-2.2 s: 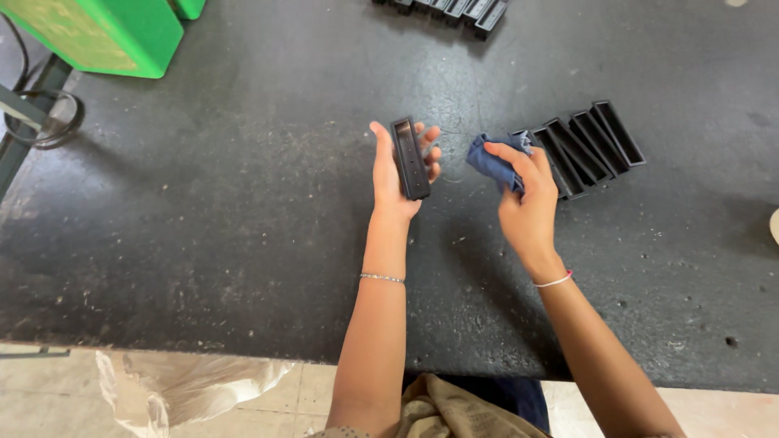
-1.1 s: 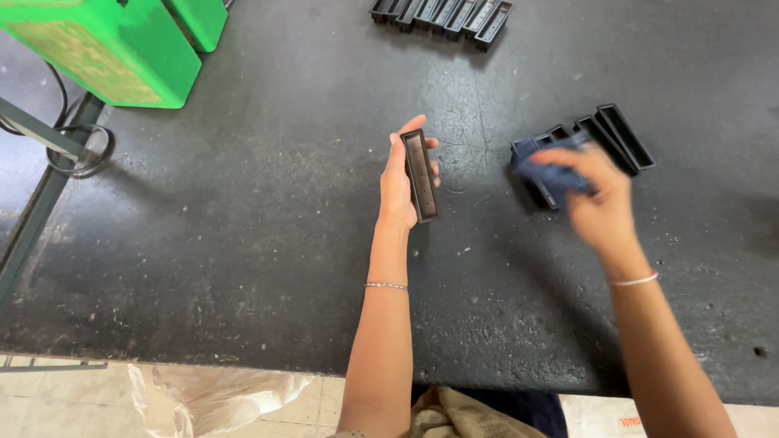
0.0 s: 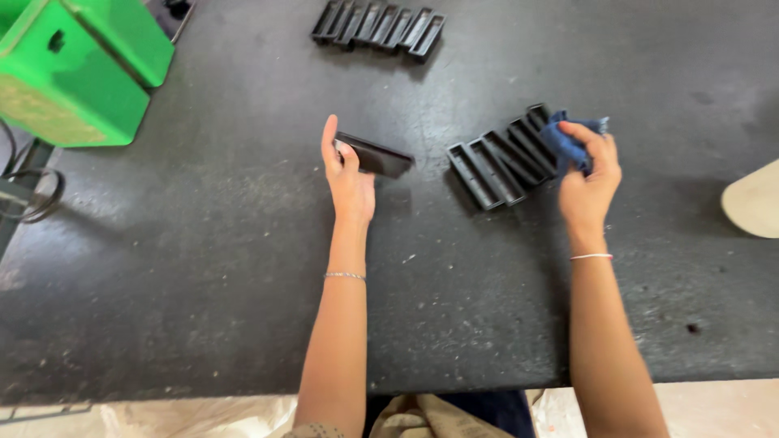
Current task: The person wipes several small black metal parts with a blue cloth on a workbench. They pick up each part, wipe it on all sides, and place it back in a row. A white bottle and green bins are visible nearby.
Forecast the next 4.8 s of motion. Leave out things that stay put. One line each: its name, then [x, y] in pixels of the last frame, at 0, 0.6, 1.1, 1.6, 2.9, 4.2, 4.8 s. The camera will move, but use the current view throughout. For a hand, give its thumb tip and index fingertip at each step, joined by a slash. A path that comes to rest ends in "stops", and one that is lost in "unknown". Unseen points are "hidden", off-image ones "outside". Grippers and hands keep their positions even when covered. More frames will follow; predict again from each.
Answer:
blue cloth: [568, 142] [578, 138] [591, 136] [584, 142] [446, 141] [442, 196] [398, 188]
black rectangular metal part: [375, 156] [443, 60] [443, 41] stops
black rectangular metal part: [472, 178] [472, 178] [472, 178] [466, 179] [423, 193] [364, 179] [380, 184]
left hand: [343, 141]/[336, 120] [436, 81]/[430, 77] [446, 61]/[428, 66] [437, 150]/[429, 153] [433, 140]/[446, 156] [373, 133]/[394, 144] [386, 136]/[400, 148]
right hand: [573, 160]/[567, 127] [580, 162]/[579, 121] [592, 155]/[593, 119] [583, 151]/[587, 122] [453, 153]/[447, 129] [456, 211]/[435, 197] [427, 211]/[388, 190]

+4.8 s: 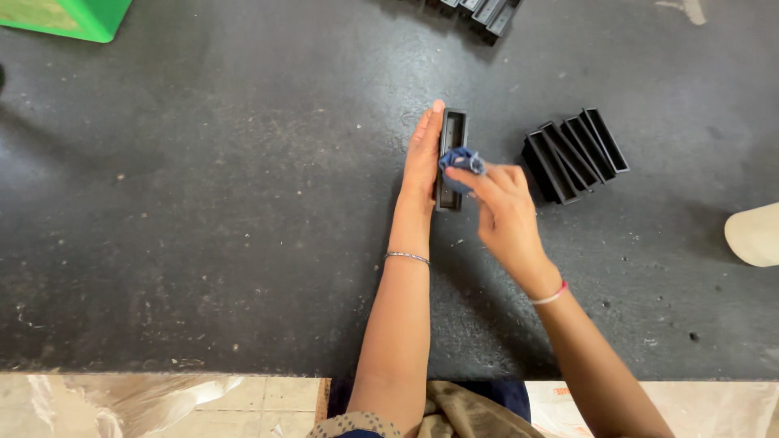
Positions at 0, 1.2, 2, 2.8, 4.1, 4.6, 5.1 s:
blue cloth: [460, 167] [514, 104] [498, 155] [481, 135] [446, 199] [526, 159] [529, 159]
black rectangular metal part: [452, 159] [488, 169] [481, 169] [468, 155] [435, 136] [455, 136] [453, 138]
left hand: [437, 105]/[447, 121] [460, 118]/[463, 137] [447, 119]/[454, 129] [444, 124]/[463, 113] [396, 106]/[417, 89] [417, 113]/[432, 98] [419, 116]/[433, 118]
right hand: [483, 197]/[453, 167] [514, 126]/[525, 95] [483, 158]/[493, 135] [481, 151]/[476, 126] [482, 222]/[448, 203] [528, 165]/[528, 145] [529, 162]/[529, 142]

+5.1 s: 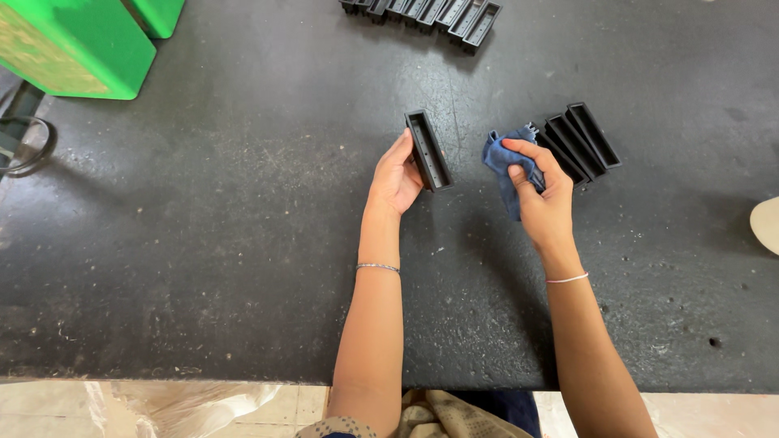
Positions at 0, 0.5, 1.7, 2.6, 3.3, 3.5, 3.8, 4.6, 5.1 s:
blue cloth: [510, 163] [516, 161] [464, 177] [461, 181] [488, 166] [499, 159] [514, 155] [589, 148] [606, 152]
black rectangular metal part: [427, 150] [435, 167] [372, 150] [384, 165] [398, 163] [395, 161] [397, 162] [420, 142] [480, 71]
left hand: [406, 131]/[422, 131] [426, 129]/[437, 136] [321, 129]/[348, 106] [346, 120]/[382, 102] [366, 119]/[397, 110] [362, 121]/[390, 112] [361, 123]/[389, 114] [414, 177]/[388, 124] [478, 95]/[465, 89]
right hand: [511, 165]/[508, 145] [514, 164]/[516, 140] [475, 196]/[457, 167] [476, 200]/[457, 169] [496, 181]/[486, 154] [508, 174]/[501, 147] [521, 170]/[517, 142] [594, 159]/[600, 130] [608, 164]/[617, 135]

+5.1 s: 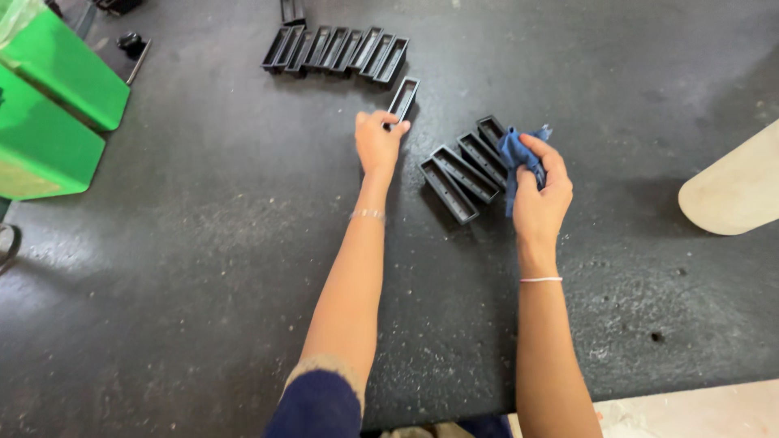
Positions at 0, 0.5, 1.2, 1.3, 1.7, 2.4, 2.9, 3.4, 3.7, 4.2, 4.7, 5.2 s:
blue cloth: [521, 158] [535, 156] [508, 164] [497, 161] [432, 181] [340, 263] [329, 224] [386, 179] [326, 182] [334, 143] [329, 265] [415, 173]
black rectangular metal part: [400, 102] [408, 60] stops
black rectangular metal part: [449, 191] [449, 191] [407, 190] [373, 201] [334, 211] [337, 207] [348, 216] [337, 208] [350, 216] [344, 209] [329, 206] [316, 217]
left hand: [406, 123]/[393, 120] [409, 88]/[391, 75] [400, 177]/[402, 187] [364, 184]/[381, 188] [333, 181]/[358, 174] [345, 181]/[357, 166] [354, 187]/[363, 170] [340, 181]/[350, 168] [351, 182]/[361, 169] [344, 177]/[359, 163] [329, 184]/[343, 171] [325, 182]/[353, 184]
right hand: [526, 169]/[526, 141] [536, 168]/[540, 137] [521, 161]/[518, 134] [511, 157]/[502, 139] [453, 166]/[435, 148] [374, 261]/[342, 257] [362, 228]/[330, 224] [397, 197]/[378, 178] [362, 199]/[327, 189] [353, 161]/[334, 142] [369, 267]/[330, 264] [423, 176]/[416, 163]

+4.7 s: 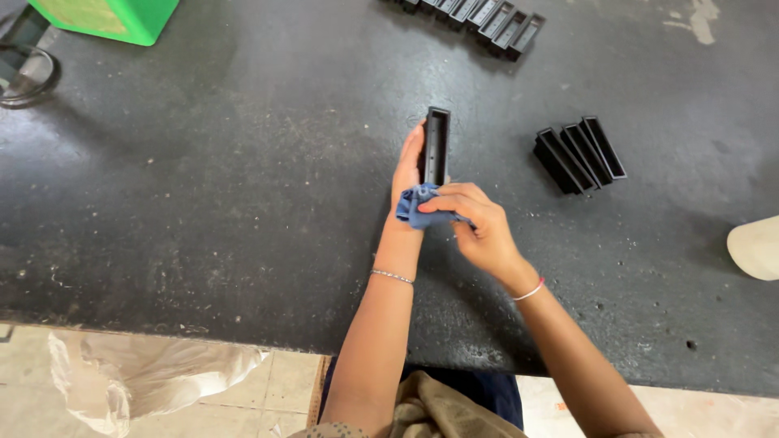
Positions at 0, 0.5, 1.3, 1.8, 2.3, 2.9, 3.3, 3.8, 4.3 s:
blue cloth: [421, 207] [524, 146] [413, 194] [440, 167] [501, 137] [485, 148] [437, 153] [401, 171] [502, 131]
black rectangular metal part: [435, 151] [437, 156] [422, 149] [425, 140] [467, 185] [438, 185] [430, 162] [419, 133] [465, 184]
left hand: [416, 130]/[430, 123] [427, 126]/[452, 137] [406, 122]/[429, 105] [410, 123]/[432, 106] [469, 154]/[482, 147] [424, 130]/[445, 159] [403, 126]/[443, 142] [401, 121]/[424, 102] [461, 155]/[479, 145]
right hand: [456, 220]/[428, 206] [529, 152]/[532, 136] [444, 214]/[419, 196] [467, 181]/[457, 160] [504, 140]/[502, 118] [474, 161]/[487, 127] [439, 174]/[447, 151] [426, 187]/[410, 173] [520, 143]/[516, 125]

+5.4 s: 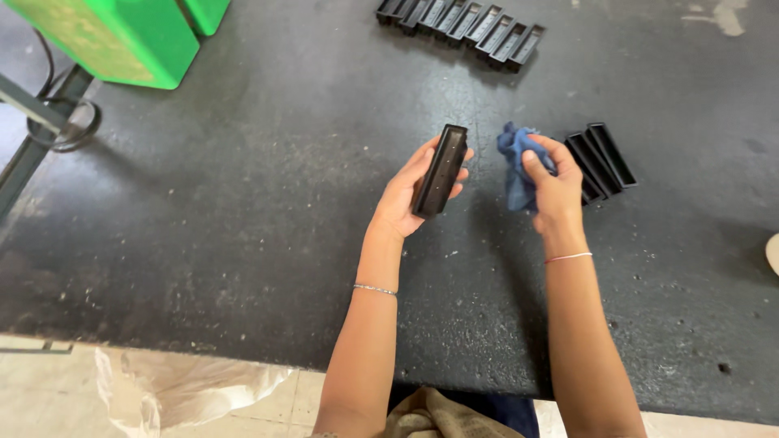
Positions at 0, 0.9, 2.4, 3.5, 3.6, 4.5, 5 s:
blue cloth: [521, 164] [531, 161] [532, 160] [664, 183] [658, 181] [661, 188] [666, 199]
black rectangular metal part: [508, 45] [508, 45] [508, 45] [508, 45] [508, 45] [525, 45] [527, 44]
black rectangular metal part: [526, 47] [526, 47] [526, 47] [526, 47] [526, 47] [540, 50] [544, 48]
black rectangular metal part: [441, 170] [431, 175] [424, 180] [454, 135] [473, 125] [502, 43] [509, 43]
left hand: [428, 149]/[448, 134] [427, 154]/[447, 151] [429, 164]/[443, 150] [446, 151]/[436, 146] [466, 141]/[458, 133] [528, 87]/[533, 52] [532, 85]/[531, 44]
right hand: [526, 154]/[529, 139] [540, 148]/[542, 134] [540, 147]/[542, 134] [693, 181]/[698, 164] [688, 181]/[694, 166] [694, 186]/[694, 168] [699, 194]/[698, 179]

